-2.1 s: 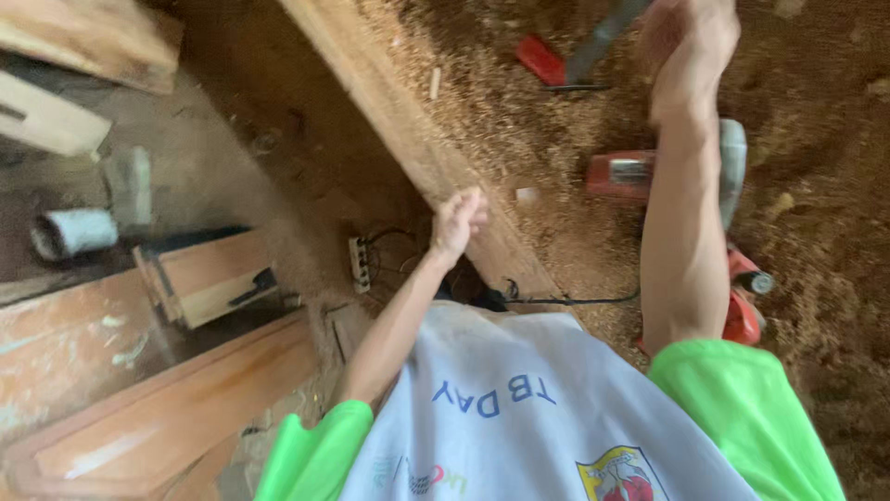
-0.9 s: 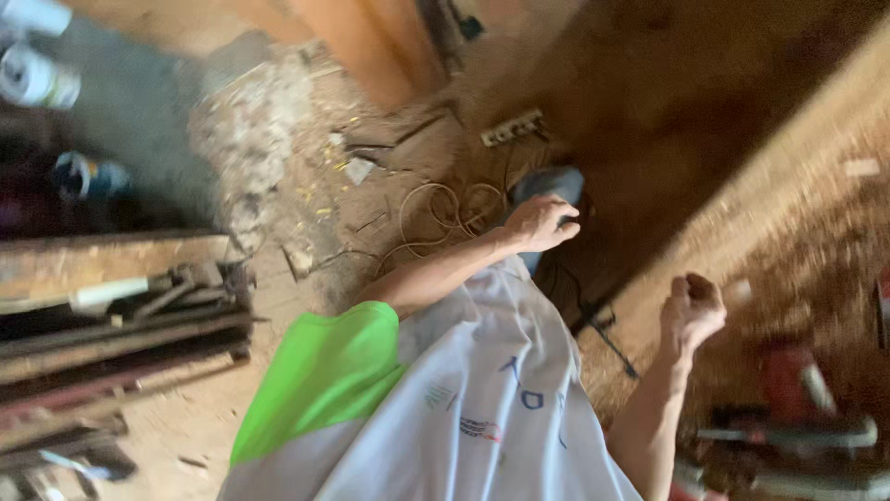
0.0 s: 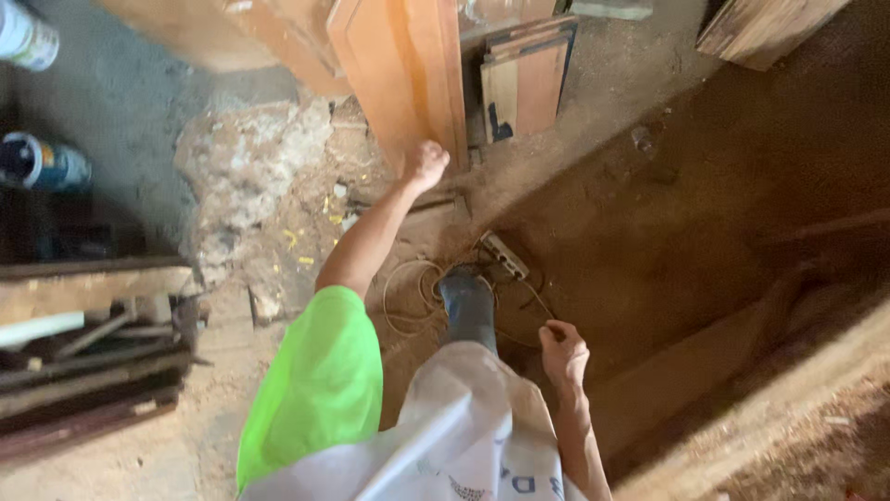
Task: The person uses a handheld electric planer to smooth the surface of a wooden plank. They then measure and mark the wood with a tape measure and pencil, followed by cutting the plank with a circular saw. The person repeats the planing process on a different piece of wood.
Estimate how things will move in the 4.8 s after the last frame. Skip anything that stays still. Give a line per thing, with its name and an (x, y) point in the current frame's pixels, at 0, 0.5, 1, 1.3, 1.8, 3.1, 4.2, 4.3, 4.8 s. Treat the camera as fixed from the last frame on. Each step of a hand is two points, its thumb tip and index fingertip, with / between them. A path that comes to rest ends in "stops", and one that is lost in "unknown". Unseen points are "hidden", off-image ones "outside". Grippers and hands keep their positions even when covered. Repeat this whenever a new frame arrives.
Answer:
long brown wooden panel with pointed end: (406, 77) (416, 68) (465, 193) (459, 237) (476, 240) (658, 340) (720, 271) (726, 274) (745, 263)
left hand: (448, 153)/(441, 150) outside (481, 162)/(464, 142) (432, 203)/(435, 213) (478, 254)/(482, 266) (724, 338)/(700, 305) (704, 424)/(690, 397) (705, 426)/(690, 399) (697, 429)/(685, 400)
right hand: (546, 331)/(552, 324) (512, 255)/(518, 257) (520, 124)/(514, 135) (513, 217)/(507, 218) (552, 294)/(552, 278) (662, 492)/(660, 483) outside outside outside

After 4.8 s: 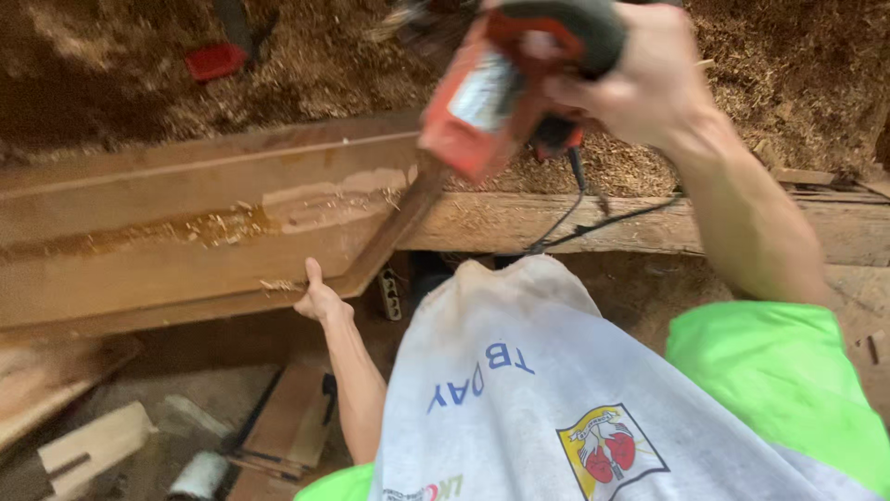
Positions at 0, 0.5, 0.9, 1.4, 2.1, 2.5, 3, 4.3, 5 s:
long brown wooden panel with pointed end: (188, 230) (376, 218) (392, 208) (366, 215) (373, 214) (382, 195) (395, 190) (368, 189) (363, 183)
dark red and grey circular saw: (508, 70) (737, 22) (742, 31) (714, 42) stops
orange-red electric planer: (559, 135) (559, 135) (559, 135) (591, 127) (569, 240) (485, 275) (437, 305) (386, 308) (358, 314)
left hand: (312, 258)/(308, 268) (392, 259)/(375, 275) (386, 260)/(365, 296) (370, 259)/(359, 292) (399, 277)/(403, 278) (339, 272)/(344, 268) (349, 276)/(361, 268) (357, 281)/(372, 273) (357, 281)/(367, 268)
right hand: (552, 81)/(543, 25) (731, 53)/(735, 43) (631, 68)/(661, 24) (604, 73)/(582, 60) (596, 237)/(583, 215) (531, 287)/(526, 274) (485, 310)/(476, 302) (424, 306)/(413, 296) (390, 301)/(389, 293)

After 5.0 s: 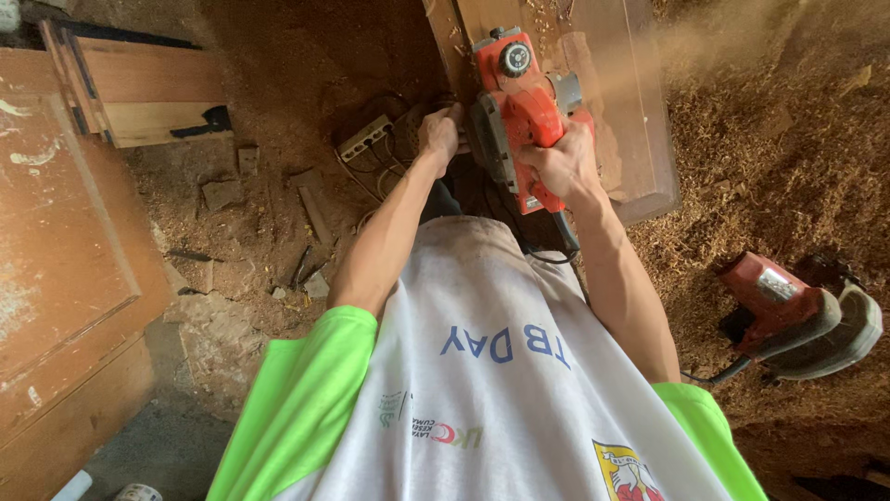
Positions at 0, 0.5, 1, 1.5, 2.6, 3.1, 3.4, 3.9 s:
long brown wooden panel with pointed end: (577, 63) (583, 62) (603, 118) (597, 78) outside outside outside outside
orange-red electric planer: (526, 122) (518, 96) (509, 95) (506, 47) outside outside outside outside
left hand: (456, 104)/(466, 108) (456, 104)/(468, 108) (455, 108)/(467, 109) (458, 103)/(468, 114) (463, 98)/(465, 123) (489, 35)/(445, 38) (504, 89)/(454, 83) (505, 88)/(459, 92)
right hand: (522, 153)/(528, 147) (515, 124)/(517, 112) (501, 77)/(505, 85) (489, 34)/(493, 32) outside outside outside outside

